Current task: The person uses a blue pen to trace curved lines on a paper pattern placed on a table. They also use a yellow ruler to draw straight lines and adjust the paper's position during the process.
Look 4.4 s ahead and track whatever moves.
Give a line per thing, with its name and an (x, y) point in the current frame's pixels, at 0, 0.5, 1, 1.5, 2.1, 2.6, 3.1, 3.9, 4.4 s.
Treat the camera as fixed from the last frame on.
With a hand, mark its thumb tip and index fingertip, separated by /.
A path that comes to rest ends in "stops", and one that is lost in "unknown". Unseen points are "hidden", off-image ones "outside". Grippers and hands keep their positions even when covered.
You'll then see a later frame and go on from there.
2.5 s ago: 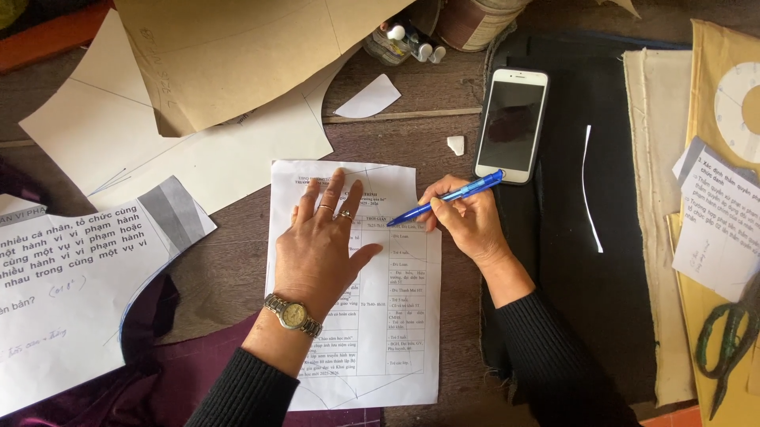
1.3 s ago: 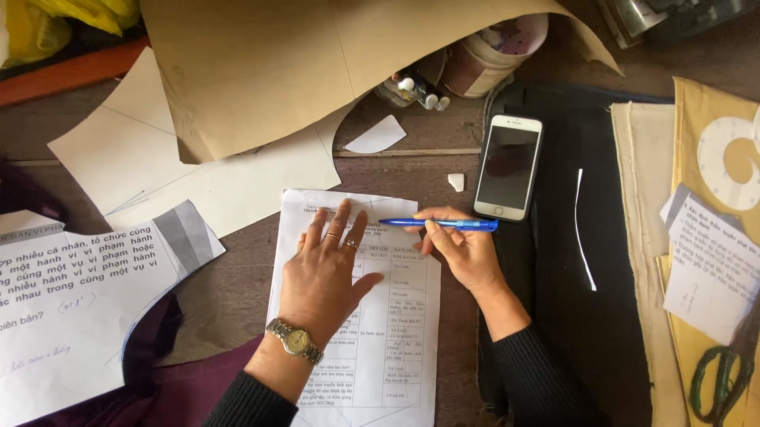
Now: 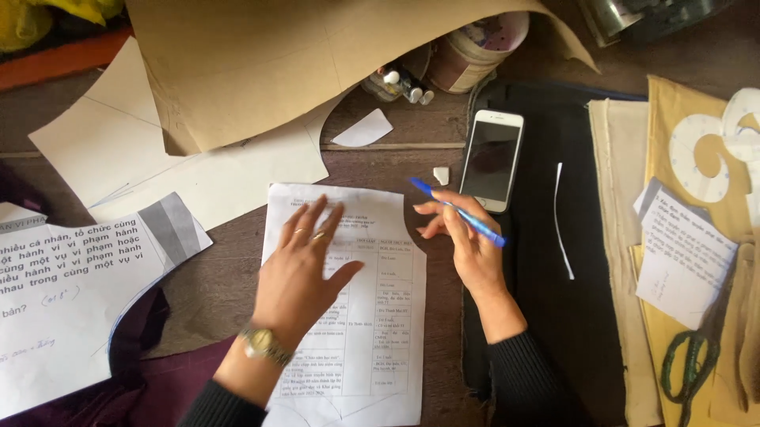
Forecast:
blue ballpoint pen: (458, 212) (430, 282) (447, 285) (507, 298) (492, 295) (534, 309) (495, 262) (496, 256) (495, 256)
white paper pattern with printed table: (344, 308) (338, 314) (327, 321) (308, 302) stops
long yellow ruler: hidden hidden outside outside outside outside outside (228, 414) (238, 397)
left hand: (360, 270)/(340, 208) (272, 274)/(253, 258) (278, 311)/(285, 291) (237, 202)/(237, 157) outside unknown
right hand: (448, 210)/(431, 197) (417, 287)/(405, 281) (426, 291)/(416, 284) (485, 297)/(476, 286) (473, 297)/(465, 288) (513, 304)/(502, 295) (479, 265)/(469, 254) (481, 258)/(470, 246) (479, 257)/(469, 245)

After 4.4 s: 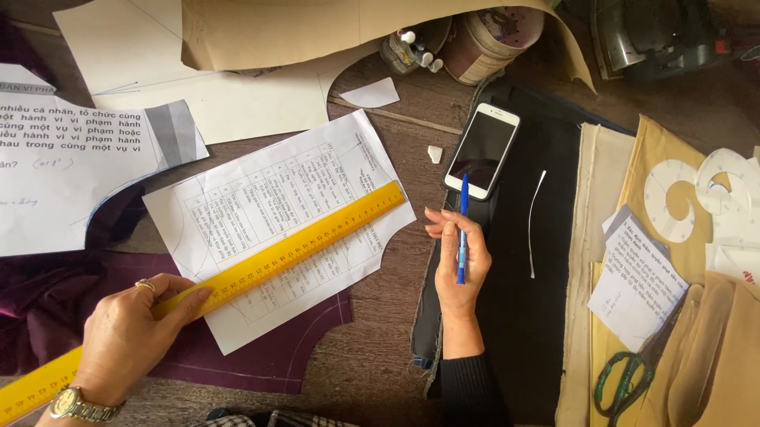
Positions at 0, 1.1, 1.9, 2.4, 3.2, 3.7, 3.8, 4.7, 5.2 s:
blue ballpoint pen: (463, 229) (460, 228) (458, 229) (458, 234) (453, 230) (460, 233) (461, 234) (393, 161) (393, 157)
white paper pattern with printed table: (280, 228) (280, 228) (280, 228) (280, 228) (290, 228) (292, 222) (291, 225) (301, 243) (301, 243)
long yellow ruler: (190, 305) (194, 301) (200, 298) (131, 252) (64, 158) stops
left hand: (203, 295)/(190, 296) (213, 289)/(195, 294) (214, 289)/(197, 292) (107, 251)/(96, 259) (223, 187)/(206, 157) (247, 186)/(226, 184) (239, 195)/(219, 200) (320, 206)/(328, 183) (314, 208)/(334, 181)
right hand: (449, 227)/(442, 215) (445, 226)/(440, 216) (445, 225)/(439, 216) (443, 230)/(437, 220) (437, 227)/(431, 214) (456, 229)/(445, 206) (461, 229)/(447, 210) (379, 158)/(375, 152) (382, 156)/(374, 150)

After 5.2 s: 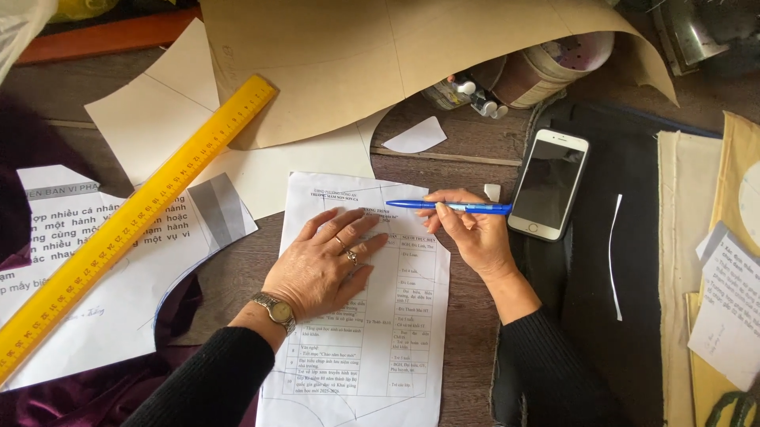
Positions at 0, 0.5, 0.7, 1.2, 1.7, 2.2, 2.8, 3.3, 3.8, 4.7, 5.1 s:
blue ballpoint pen: (449, 206) (444, 199) (445, 199) (446, 200) (449, 204) (450, 204) (452, 212) (452, 211) (453, 215) (455, 215) (458, 223)
right hand: (436, 207)/(426, 199) (432, 202)/(423, 191) (432, 202)/(422, 191) (433, 202)/(423, 193) (434, 205)/(425, 199) (435, 205)/(426, 201) (440, 212)/(429, 208) (439, 213)/(430, 210) (436, 215)/(428, 215) (438, 217)/(430, 216) (437, 225)/(430, 220)

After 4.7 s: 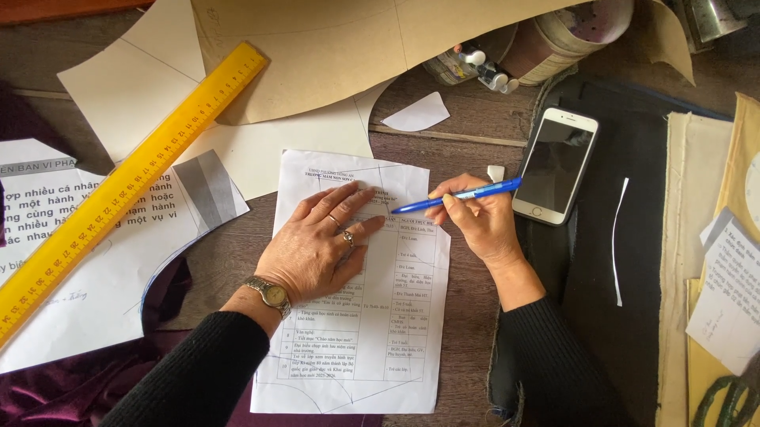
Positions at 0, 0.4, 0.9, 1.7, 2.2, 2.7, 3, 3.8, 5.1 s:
blue ballpoint pen: (457, 197) (461, 206) (457, 205) (457, 206) (459, 206) stops
right hand: (440, 199)/(431, 198) (439, 208)/(431, 202) (435, 209)/(426, 202) (436, 208)/(427, 204) (437, 210)/(430, 206) (439, 211)/(430, 210) (439, 212)/(433, 213) (442, 219)/(437, 223) (441, 217)/(434, 220)

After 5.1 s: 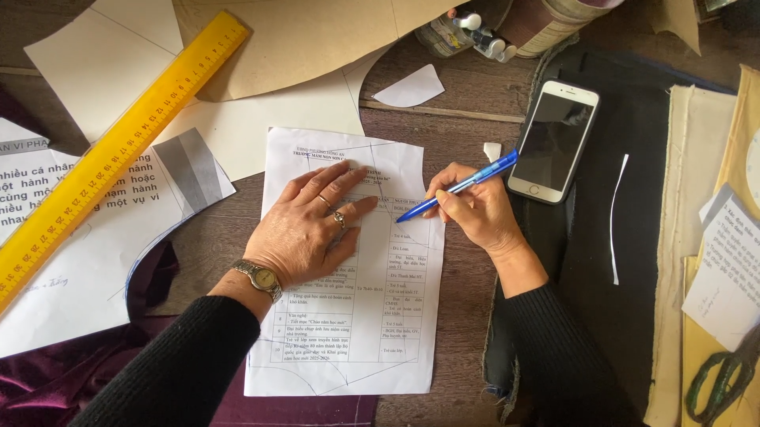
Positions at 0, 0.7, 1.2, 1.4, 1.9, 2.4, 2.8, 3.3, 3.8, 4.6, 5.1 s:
left hand: (354, 231)/(374, 201) (353, 230)/(373, 201) (369, 247)/(376, 200) stops
right hand: (435, 195)/(428, 200) (439, 200)/(435, 205) (444, 204)/(437, 203) (442, 205)/(435, 204) (440, 207)/(432, 208) (442, 207)/(435, 210) (443, 207)/(438, 209) (442, 208)/(438, 211) (443, 208)/(439, 212) (445, 207)/(444, 213) (448, 206)/(449, 214)

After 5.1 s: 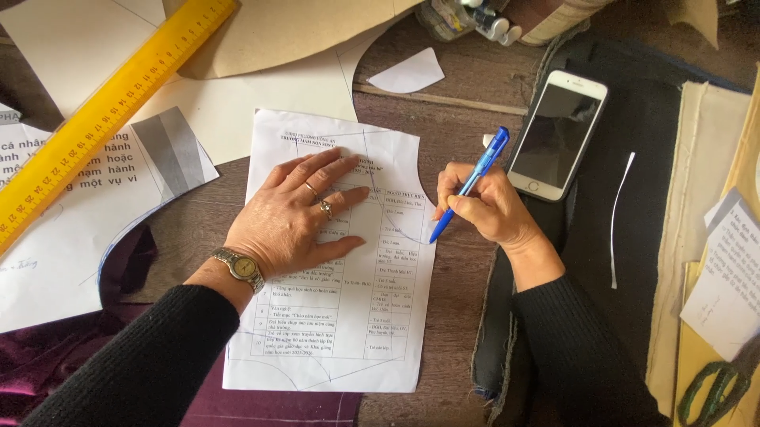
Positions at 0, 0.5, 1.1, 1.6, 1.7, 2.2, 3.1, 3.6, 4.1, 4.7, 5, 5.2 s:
blue ballpoint pen: (469, 185) (475, 158) (469, 164) (457, 173) (452, 173) (449, 171) (453, 171) (452, 168) (454, 174) stops
left hand: (361, 242)/(365, 192) (363, 231)/(370, 192) (379, 231)/(368, 195) (391, 241)/(368, 187) stops
right hand: (443, 199)/(444, 208) (449, 164)/(444, 157) (450, 160)/(434, 161) (436, 178)/(419, 172) (433, 179)/(416, 171) (432, 177)/(415, 170) (431, 179)/(418, 176) (431, 174)/(416, 170) (431, 182)/(420, 181) stops

